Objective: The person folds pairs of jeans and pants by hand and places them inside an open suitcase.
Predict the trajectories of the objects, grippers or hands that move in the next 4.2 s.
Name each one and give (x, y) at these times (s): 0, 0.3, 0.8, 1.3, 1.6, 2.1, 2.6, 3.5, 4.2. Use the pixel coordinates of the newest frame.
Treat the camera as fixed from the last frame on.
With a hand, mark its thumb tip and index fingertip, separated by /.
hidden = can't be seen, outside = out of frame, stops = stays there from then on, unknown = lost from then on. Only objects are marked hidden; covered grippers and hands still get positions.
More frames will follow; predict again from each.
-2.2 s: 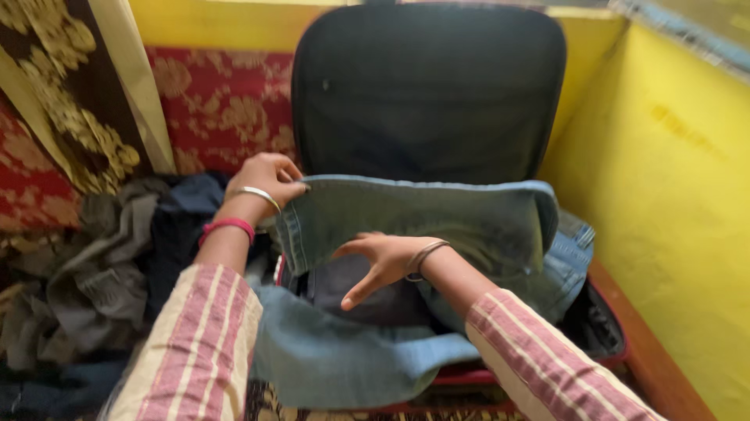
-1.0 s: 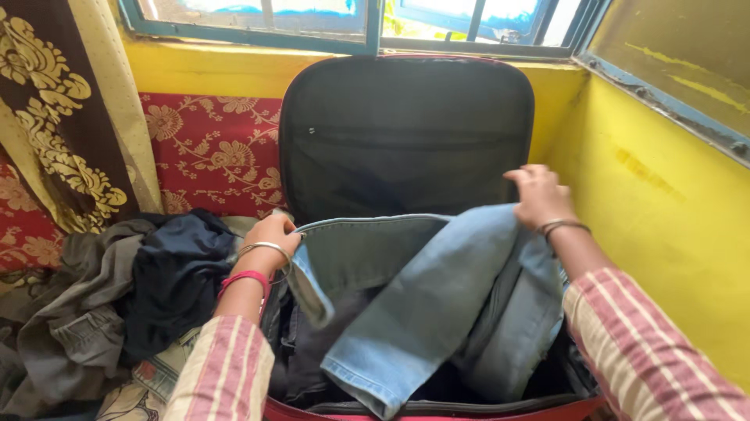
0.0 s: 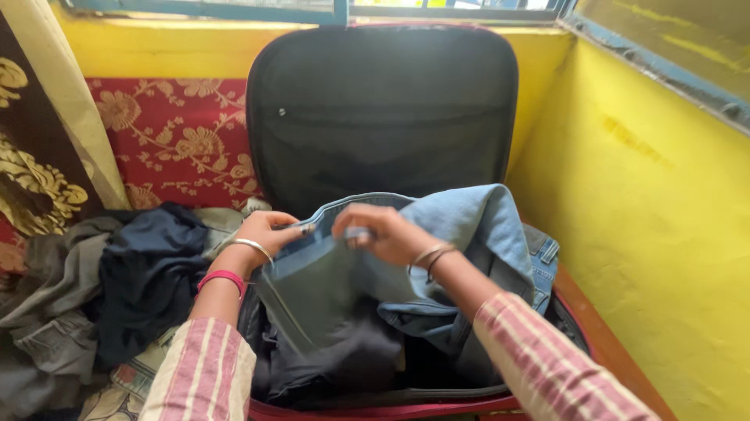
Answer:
light blue jeans: (428, 281) (433, 258) (439, 246) (506, 251) (447, 287) (512, 268) (523, 280) (514, 288) (506, 275)
left hand: (307, 230)/(300, 229) (334, 168)/(338, 178) (330, 122)/(338, 113) (389, 127)/(380, 127) (353, 136)/(352, 133) (373, 138)/(363, 154) (418, 142)/(400, 151) (380, 151)/(383, 163) (367, 130)/(341, 155)
right hand: (358, 241)/(341, 234) (358, 168)/(359, 147) (418, 108)/(430, 94) (409, 136)/(398, 118) (374, 166)/(367, 134) (389, 158)/(392, 144) (433, 171)/(431, 150) (397, 185)/(409, 169) (364, 205)/(384, 171)

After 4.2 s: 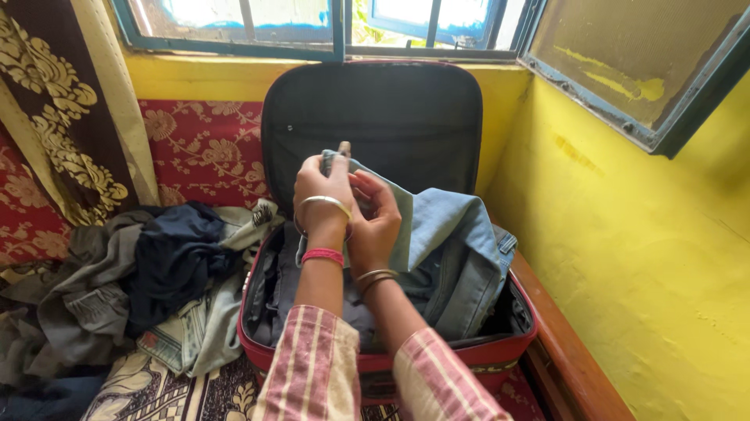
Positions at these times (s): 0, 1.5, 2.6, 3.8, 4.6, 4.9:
light blue jeans: (436, 240) (388, 287) (382, 272) (400, 265) (368, 265) (394, 246)
left hand: (345, 145)/(330, 162) (228, 119)/(248, 165) (237, 132)/(254, 125) (333, 170)/(330, 182) (246, 167)/(248, 173) (386, 218)/(376, 149)
right hand: (343, 193)/(358, 172) (364, 293)/(354, 266) (365, 255)/(353, 238) (367, 210)/(378, 174) (368, 277)/(366, 259) (372, 194)/(368, 179)

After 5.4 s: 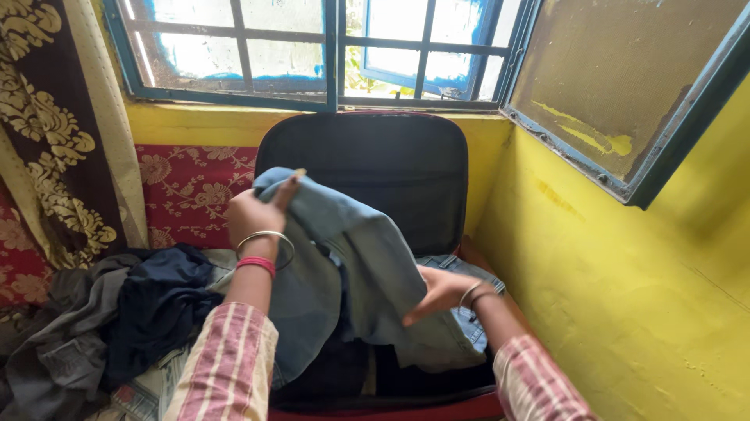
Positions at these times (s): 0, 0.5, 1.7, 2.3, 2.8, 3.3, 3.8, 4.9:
light blue jeans: (363, 269) (351, 287) (333, 279) (370, 287) (373, 289) (386, 291) (374, 258) (352, 288)
left hand: (303, 178)/(270, 201) (378, 262)/(365, 215) (311, 188)/(276, 177) (397, 250)/(386, 236) (369, 222)/(370, 218) (431, 251)/(409, 209) (391, 178)/(363, 176) (347, 191)/(325, 188)
right hand: (411, 320)/(392, 273) (381, 235)/(378, 209) (430, 253)/(421, 249) (398, 240)/(393, 221) (423, 277)/(413, 259) (424, 219)/(421, 190) (445, 234)/(430, 210) (423, 189)/(418, 191)

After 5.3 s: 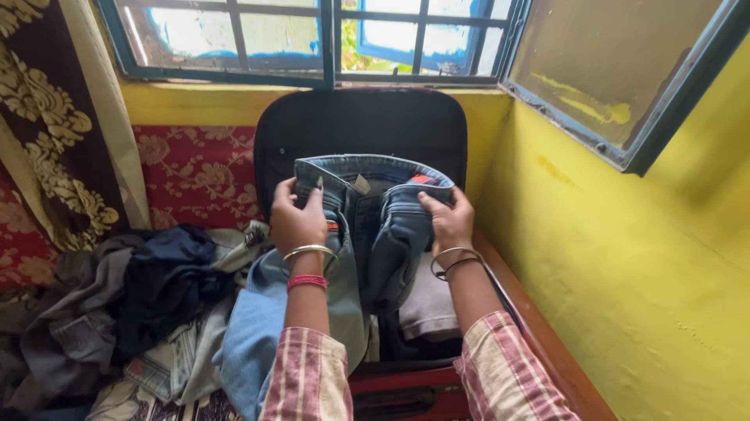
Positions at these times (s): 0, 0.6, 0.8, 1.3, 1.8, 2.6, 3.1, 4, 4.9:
light blue jeans: (346, 275) (342, 286) (342, 282) (347, 273) (349, 279) (340, 292) (336, 294) (306, 288) (362, 233)
left hand: (320, 186)/(302, 181) (325, 204)/(309, 194) (316, 198)/(306, 196) (350, 188)/(337, 171) (327, 218)/(324, 210) (284, 218)/(268, 215) (280, 228)/(265, 224) (371, 190)/(346, 184) (343, 196)/(320, 174)
right hand: (421, 194)/(429, 178) (406, 220)/(419, 205) (429, 210)/(443, 216) (404, 199)/(410, 212) (423, 220)/(432, 216) (431, 204)/(443, 205) (429, 207)/(436, 207) (373, 205)/(371, 188) (395, 149)/(422, 130)

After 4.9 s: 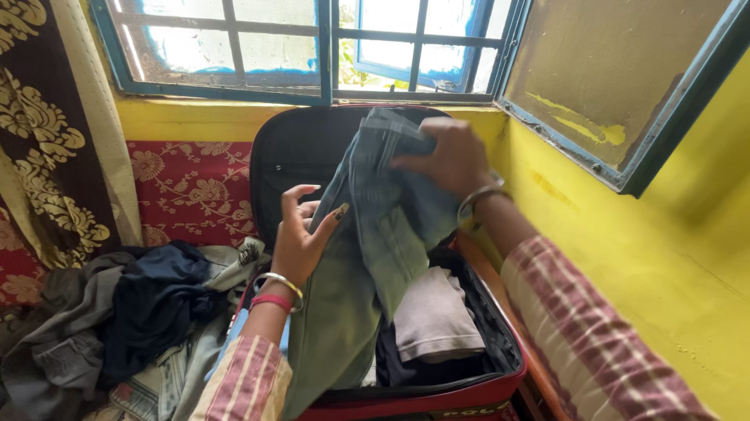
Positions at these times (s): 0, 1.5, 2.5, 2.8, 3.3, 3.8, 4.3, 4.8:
light blue jeans: (357, 251) (382, 216) (390, 175) (381, 218) (388, 255) (368, 237) (377, 266) (372, 246)
left hand: (337, 213)/(314, 189) (353, 145)/(369, 141) (334, 145)/(338, 133) (343, 139)/(354, 129) (305, 187)/(329, 199) (296, 188)/(302, 177) (334, 216)/(343, 214) (294, 203)/(306, 196)
right hand: (391, 164)/(420, 145) (493, 134)/(515, 152) (474, 59)/(453, 41) (454, 175)/(412, 182) (402, 178)/(391, 183) (434, 178)/(410, 191) (425, 219)/(402, 236) (450, 163)/(432, 170)

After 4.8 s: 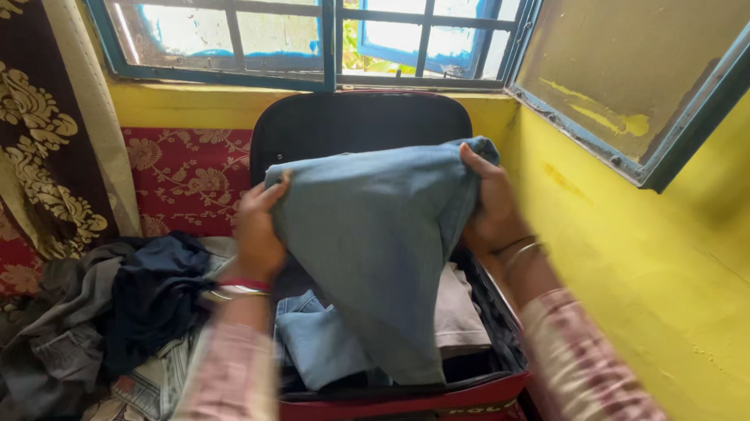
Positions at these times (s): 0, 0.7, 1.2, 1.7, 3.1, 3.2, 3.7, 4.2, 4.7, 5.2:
light blue jeans: (375, 240) (393, 252) (403, 238) (397, 225) (378, 178) (391, 178) (386, 206) (387, 218) (432, 200) (377, 194)
left hand: (295, 195)/(307, 187) (307, 187)/(343, 201) (370, 149)/(389, 155) (349, 138)/(366, 134) (399, 96)/(398, 87) (380, 84)/(379, 67) (355, 91)/(351, 88) (411, 103)/(405, 103) (452, 122)/(448, 129) (460, 142)/(455, 152)
right hand: (458, 154)/(439, 161) (457, 159)/(405, 177) (478, 72)/(423, 115) (444, 153)/(437, 161) (415, 150)/(425, 144) (454, 117)/(452, 121) (388, 193)/(395, 154) (396, 195)/(383, 189) (502, 148)/(479, 141) (430, 181)/(420, 171)

